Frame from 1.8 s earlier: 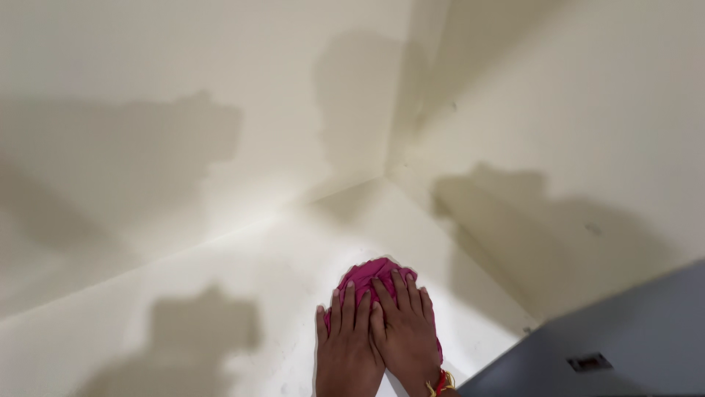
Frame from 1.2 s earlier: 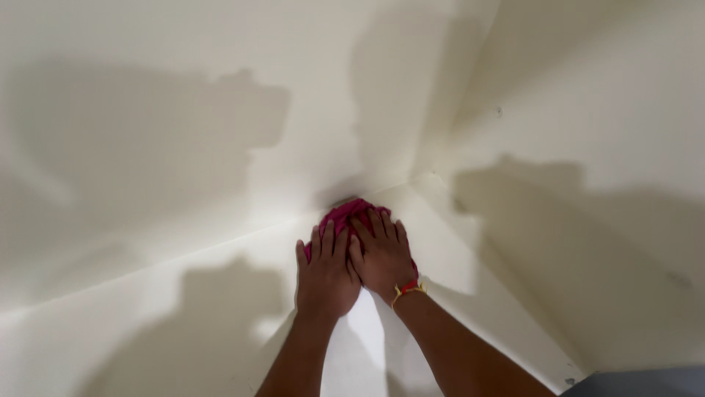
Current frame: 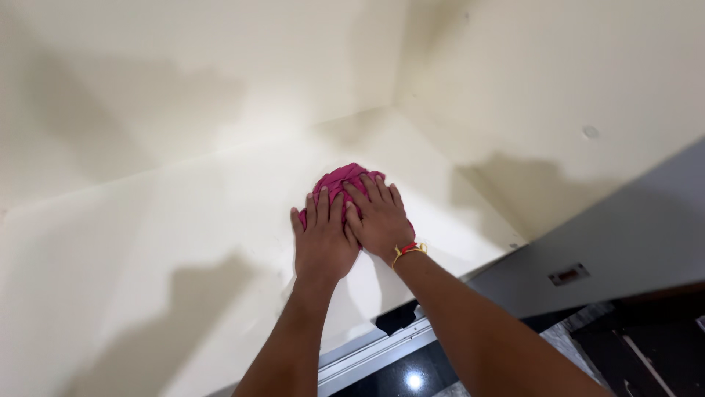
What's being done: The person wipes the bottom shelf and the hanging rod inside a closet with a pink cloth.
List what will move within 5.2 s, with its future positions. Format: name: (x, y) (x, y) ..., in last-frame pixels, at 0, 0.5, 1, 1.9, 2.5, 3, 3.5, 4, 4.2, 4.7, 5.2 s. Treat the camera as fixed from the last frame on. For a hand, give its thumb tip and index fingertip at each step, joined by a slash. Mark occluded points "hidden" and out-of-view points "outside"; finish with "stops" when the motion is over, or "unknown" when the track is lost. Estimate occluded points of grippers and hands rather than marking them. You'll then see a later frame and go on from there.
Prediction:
pink cloth: (350, 195) (352, 223) (374, 182) (382, 161) (358, 155) (350, 132) (388, 149) (429, 206) (427, 215) (432, 213) (415, 191)
left hand: (350, 221)/(337, 195) (352, 248)/(339, 222) (377, 211)/(365, 184) (381, 187)/(372, 163) (362, 177)/(350, 154) (344, 154)/(344, 133) (384, 170)/(378, 146) (424, 223)/(419, 202) (424, 232)/(418, 210) (427, 232)/(424, 207) (412, 217)/(404, 188)
right hand: (350, 207)/(349, 183) (350, 237)/(350, 212) (374, 195)/(376, 173) (384, 173)/(385, 153) (363, 164)/(361, 145) (350, 138)/(355, 122) (388, 155)/(396, 138) (430, 211)/(440, 190) (429, 219)/(437, 199) (434, 218)/(437, 200) (414, 197)/(415, 178)

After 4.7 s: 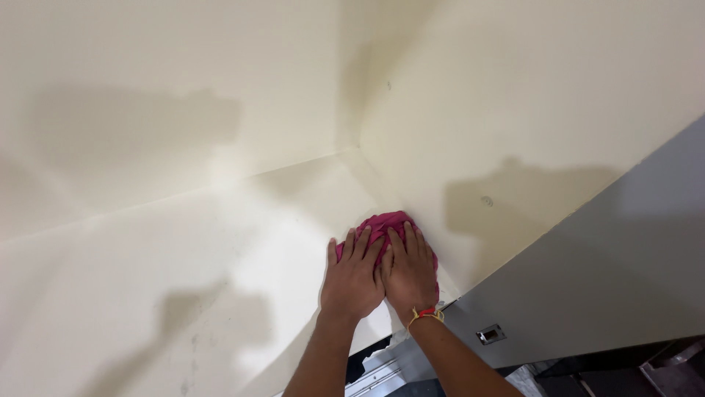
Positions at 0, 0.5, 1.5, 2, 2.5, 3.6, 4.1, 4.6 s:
pink cloth: (387, 243) (371, 219) (256, 287) (360, 240) (328, 245) (248, 278) (222, 205) (230, 220)
left hand: (381, 263)/(378, 236) (366, 246)/(360, 214) (251, 305)/(231, 290) (350, 262)/(346, 234) (315, 266)/(316, 238) (238, 273)/(224, 247) (212, 231)/(205, 204) (221, 248)/(209, 216)
right hand: (388, 248)/(393, 229) (369, 225)/(371, 206) (247, 302)/(242, 277) (355, 247)/(363, 227) (322, 252)/(335, 228) (242, 293)/(247, 269) (215, 213)/(225, 190) (222, 229)/(231, 205)

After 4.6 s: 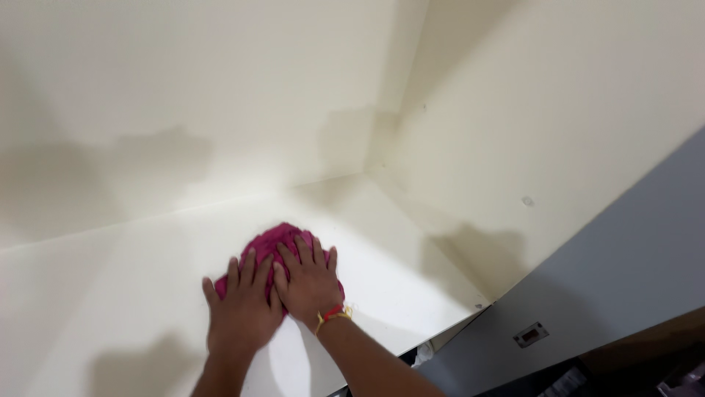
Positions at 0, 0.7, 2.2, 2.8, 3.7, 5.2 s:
pink cloth: (282, 259) (299, 294) (275, 239) (286, 273) (296, 276) (291, 250)
left hand: (275, 285)/(265, 255) (292, 323)/(285, 286) (273, 263)/(265, 232) (282, 303)/(272, 266) (289, 303)/(279, 264) (286, 277)/(277, 243)
right hand: (276, 267)/(283, 245) (294, 303)/(301, 276) (273, 246)/(282, 224) (282, 284)/(291, 255) (286, 281)/(296, 252) (285, 256)/(286, 235)

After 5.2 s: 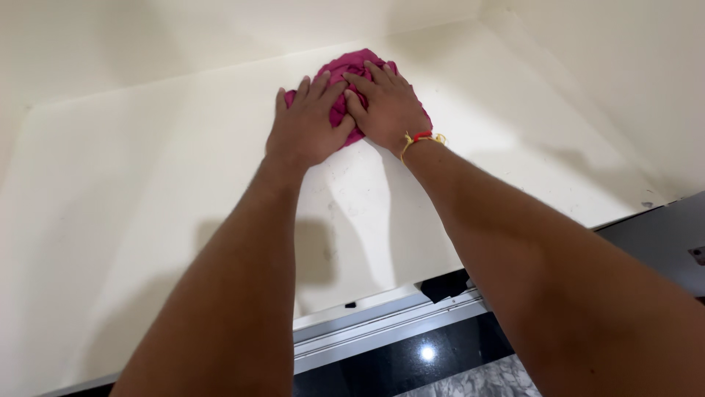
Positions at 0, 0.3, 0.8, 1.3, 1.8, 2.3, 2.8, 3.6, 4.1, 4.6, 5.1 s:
pink cloth: (356, 90) (360, 112) (366, 142) (368, 161) (333, 107) (322, 60) (314, 102) (288, 132) (248, 82) (243, 80) (262, 159)
left hand: (350, 119)/(340, 81) (347, 136)/(342, 102) (357, 170)/(350, 134) (360, 190)/(351, 152) (325, 135)/(315, 98) (311, 93)/(301, 56) (302, 131)/(293, 93) (279, 163)/(266, 125) (237, 106)/(226, 70) (231, 104)/(221, 75) (250, 183)/(243, 154)
right hand: (349, 95)/(350, 74) (351, 120)/(356, 97) (357, 152)/(359, 126) (360, 171)/(361, 142) (323, 116)/(327, 91) (309, 67)/(310, 42) (301, 112)/(306, 87) (273, 144)/(275, 114) (235, 86)/(239, 62) (229, 87)/(231, 62) (249, 169)/(252, 140)

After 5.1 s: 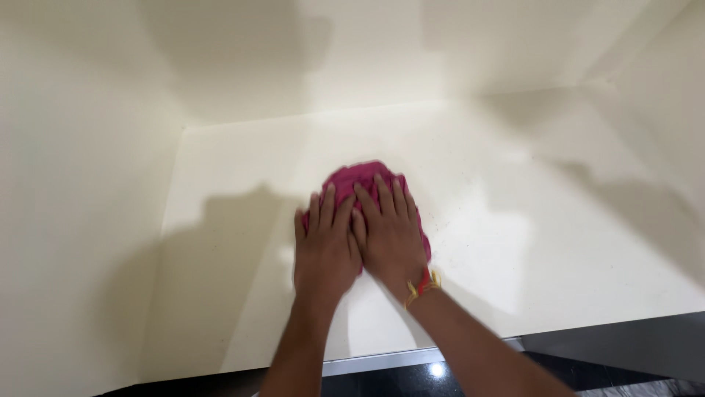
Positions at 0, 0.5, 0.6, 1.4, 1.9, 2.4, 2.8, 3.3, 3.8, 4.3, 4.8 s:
pink cloth: (367, 204) (367, 233) (363, 210) (315, 146) (315, 137) (317, 151) (322, 173) (328, 257) (316, 265) (305, 184) (304, 179)
left hand: (353, 224)/(349, 196) (356, 252)/(350, 224) (350, 231)/(345, 203) (303, 160)/(299, 134) (304, 156)/(300, 130) (305, 171)/(299, 144) (311, 193)/(304, 167) (319, 278)/(308, 244) (303, 295)/(292, 258) (292, 208)/(282, 177) (291, 201)/(282, 173)
right hand: (356, 213)/(359, 185) (357, 245)/(361, 214) (353, 221)/(355, 192) (307, 149)/(310, 127) (307, 145)/(310, 123) (307, 160)/(309, 136) (313, 185)/(313, 159) (319, 271)/(320, 239) (307, 279)/(306, 250) (298, 191)/(297, 168) (294, 186)/(295, 163)

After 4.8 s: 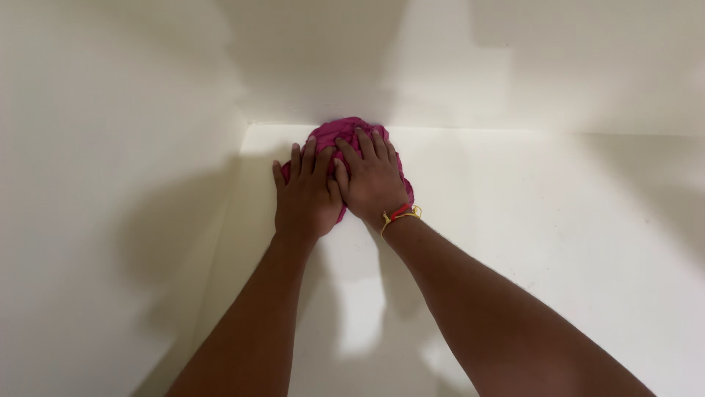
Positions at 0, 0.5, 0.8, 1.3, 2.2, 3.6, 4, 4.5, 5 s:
pink cloth: (348, 158) (347, 129) (349, 121) (342, 231) (313, 190) (274, 156) (250, 262) (252, 345) (299, 281)
left hand: (331, 177)/(326, 147) (331, 144)/(327, 118) (333, 141)/(326, 114) (330, 249)/(319, 218) (300, 213)/(284, 180) (274, 179)/(249, 154) (261, 303)/(221, 268) (260, 385)/(220, 361) (307, 319)/(271, 293)
right hand: (338, 163)/(341, 139) (337, 132)/(341, 109) (337, 129)/(341, 105) (330, 242)/(334, 211) (301, 199)/(302, 171) (265, 168)/(256, 150) (241, 286)/(226, 257) (243, 383)/(221, 360) (293, 304)/(276, 278)

